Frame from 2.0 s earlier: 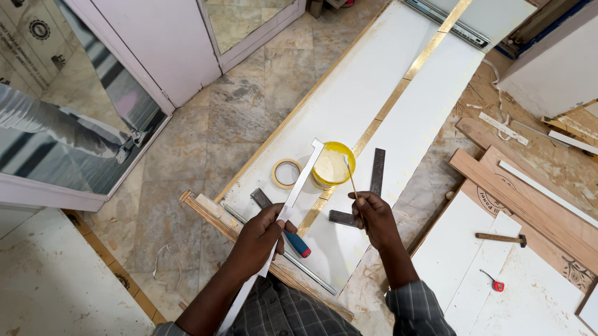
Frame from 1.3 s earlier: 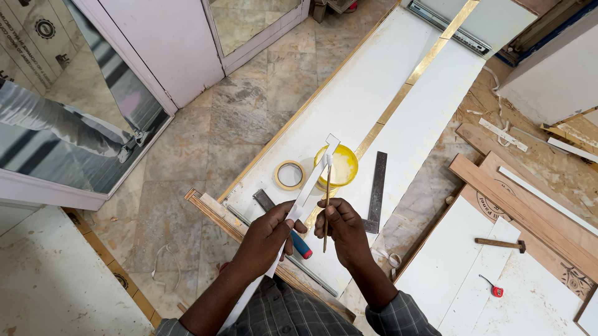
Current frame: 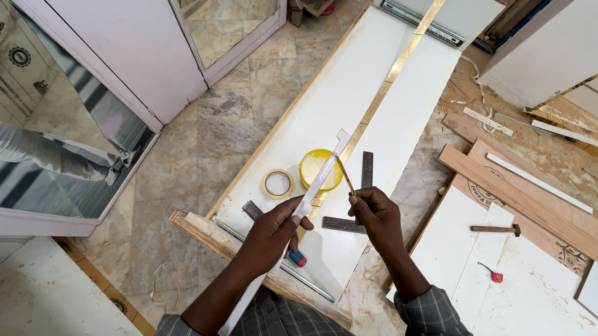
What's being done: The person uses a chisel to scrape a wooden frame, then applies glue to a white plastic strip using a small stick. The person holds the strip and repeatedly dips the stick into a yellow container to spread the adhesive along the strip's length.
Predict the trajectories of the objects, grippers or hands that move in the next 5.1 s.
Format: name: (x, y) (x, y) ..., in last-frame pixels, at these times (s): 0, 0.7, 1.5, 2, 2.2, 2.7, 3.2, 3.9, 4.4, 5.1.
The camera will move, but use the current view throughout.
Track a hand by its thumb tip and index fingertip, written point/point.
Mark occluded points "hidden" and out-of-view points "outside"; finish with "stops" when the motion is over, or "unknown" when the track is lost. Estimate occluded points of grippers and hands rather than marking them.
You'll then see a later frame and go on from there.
thin wooden glue stick: (349, 181) (374, 161) (363, 167) (366, 167) (365, 168) (367, 157) (367, 167) (372, 166) (367, 165) (373, 165)
left hand: (295, 218)/(304, 197) (290, 222)/(300, 201) (292, 225)/(303, 202) (289, 225)/(301, 203) stops
right hand: (353, 199)/(351, 199) (376, 179)/(373, 179) (371, 180)/(370, 179) (376, 181)/(373, 178) (375, 180)/(371, 179) (377, 169)/(373, 169) (378, 177)/(375, 178) (385, 176)/(383, 174) stops

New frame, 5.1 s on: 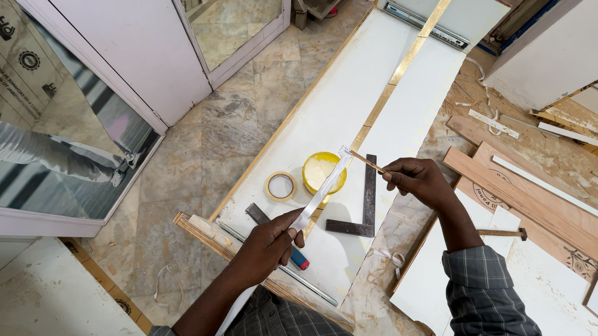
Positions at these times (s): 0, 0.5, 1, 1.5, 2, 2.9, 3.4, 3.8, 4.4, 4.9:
long white plastic strip: (289, 235) (288, 234) (288, 234) (288, 232) (289, 230) (285, 228) (284, 225) (290, 223) (309, 211) (326, 209)
thin wooden glue stick: (376, 167) (379, 168) (369, 171) (362, 183) (345, 193) (337, 193) (331, 196) (378, 192) (345, 188) (380, 177)
left hand: (292, 232)/(304, 210) (290, 230)/(301, 207) (290, 231)/(302, 208) (289, 228)/(299, 204) (290, 226)/(299, 202) (290, 221)/(299, 196) (292, 217)/(300, 192) (297, 208)/(299, 204) (320, 210)/(311, 201) (294, 264)/(279, 262)
right hand: (386, 175)/(383, 176) (390, 177)/(387, 177) (380, 183)/(377, 184) (371, 194)/(365, 194) (356, 204)/(351, 205) (347, 210)/(342, 209) (340, 212)/(335, 211) (356, 201)/(355, 203) (337, 186)/(329, 178) (388, 161)/(373, 154)

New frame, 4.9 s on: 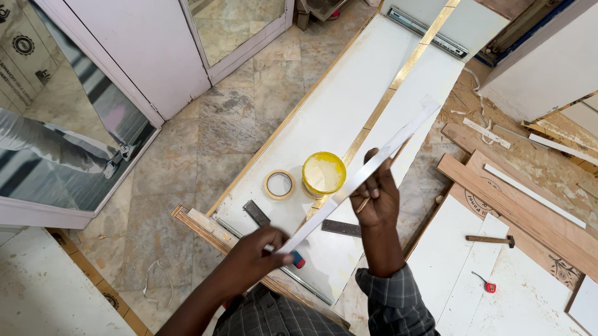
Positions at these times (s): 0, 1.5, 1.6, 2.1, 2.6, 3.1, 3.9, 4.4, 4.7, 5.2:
long white plastic strip: (327, 205) (307, 202) (301, 200) (292, 201) (290, 198) (290, 202) (292, 207) (291, 198) (294, 203) (295, 197)
thin wooden glue stick: (381, 176) (361, 170) (366, 161) (326, 176) (350, 176) (361, 179) (335, 180) (342, 199) (346, 160) (338, 170)
left hand: (293, 258)/(279, 256) (294, 226)/(299, 215) (290, 223)/(294, 212) (279, 229)/(284, 216) (278, 223)/(283, 210) (280, 223)/(282, 209) (284, 222)/(289, 207) stops
right hand: (390, 160)/(375, 154) (366, 186)/(365, 171) (368, 180)/(367, 165) (335, 170)/(337, 170) (360, 173)/(357, 173) (365, 186)/(364, 185) (338, 197)/(342, 188) (349, 212)/(351, 203) (355, 178)/(355, 167) (342, 186)/(343, 176)

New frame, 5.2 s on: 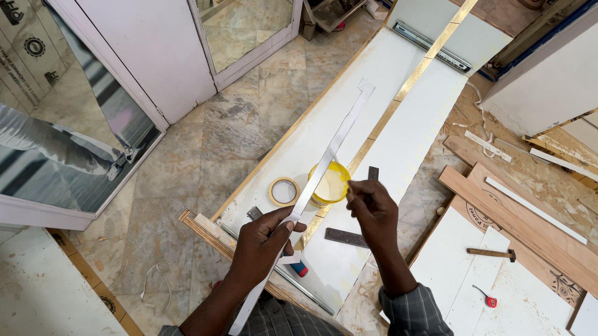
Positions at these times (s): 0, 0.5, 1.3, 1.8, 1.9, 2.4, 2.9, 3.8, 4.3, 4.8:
long white plastic strip: (301, 203) (302, 202) (303, 197) (300, 198) (300, 197) (303, 196) (302, 187) (303, 192) (301, 184) (300, 185)
thin wooden glue stick: (344, 177) (342, 183) (331, 186) (334, 195) (337, 200) (340, 178) (338, 182) (339, 174) (331, 176) (340, 181)
left hand: (290, 225)/(293, 208) (291, 223)/(295, 205) (290, 220)/(293, 201) (291, 218)/(293, 199) (290, 216)/(292, 199) (292, 218)/(295, 200) (289, 215)/(292, 197) (292, 217)/(295, 198) (288, 213)/(292, 197) (287, 215)/(291, 198)
right hand: (348, 194)/(349, 183) (344, 200)/(346, 190) (340, 201)/(340, 191) (340, 213)/(341, 203) (346, 214)/(347, 204) (348, 197)/(348, 188) (345, 200)/(346, 190) (346, 189)/(348, 180) (337, 193)/(339, 185) (348, 200)/(350, 192)

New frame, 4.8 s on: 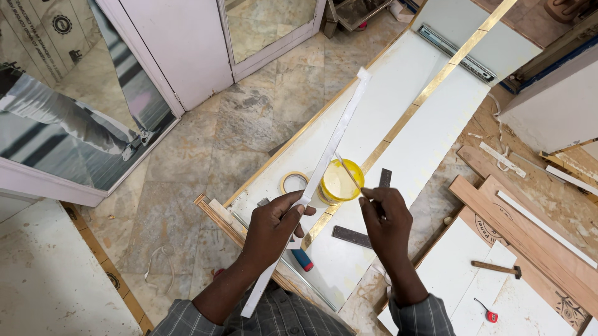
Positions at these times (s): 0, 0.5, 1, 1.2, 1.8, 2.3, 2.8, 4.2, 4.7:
long white plastic strip: (315, 181) (312, 184) (312, 179) (309, 182) (311, 189) (317, 186) (315, 188) (320, 190) (322, 191)
thin wooden glue stick: (355, 181) (355, 172) (357, 195) (388, 175) (347, 176) (364, 161) (355, 171) (337, 178) (349, 185)
left hand: (300, 209)/(304, 193) (299, 210)/(303, 194) (298, 207)/(301, 190) (296, 211)/(300, 195) (299, 213)/(302, 196) (301, 214)/(305, 197) (301, 211)/(307, 195) (303, 208)/(305, 205) (304, 209)/(301, 209)
right hand: (361, 200)/(365, 193) (355, 190)/(359, 183) (363, 209)/(367, 202) (394, 192)/(398, 184) (352, 191)/(356, 183) (365, 177)/(369, 171) (355, 189)/(357, 184) (340, 187)/(320, 186) (334, 192)/(330, 193)

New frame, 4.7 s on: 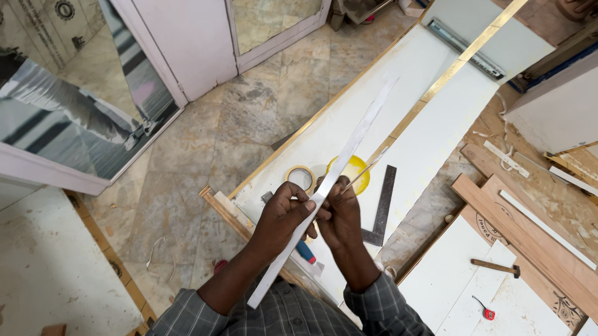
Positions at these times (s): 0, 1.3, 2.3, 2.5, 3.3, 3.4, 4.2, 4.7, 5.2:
long white plastic strip: (327, 185) (334, 167) (321, 162) (320, 160) (325, 160) (323, 163) (328, 163) (323, 162) (328, 145)
thin wooden glue stick: (355, 179) (369, 156) (359, 175) (372, 179) (368, 199) (368, 196) (341, 186) (334, 203) (342, 219)
left hand: (309, 202)/(306, 202) (297, 215)/(307, 221) (285, 227)/(294, 229) (286, 225)/(294, 225) (295, 221)/(302, 220) (295, 220)/(301, 218) (301, 219)/(306, 208) (300, 218)/(305, 206) (292, 209)/(295, 197)
right hand: (340, 186)/(336, 187) (360, 170)/(352, 169) (368, 172)/(368, 172) (383, 185)/(383, 184) (374, 201)/(366, 198) (376, 200)/(368, 198) (342, 205)/(343, 197) (335, 221)/(338, 213) (347, 234)/(344, 228)

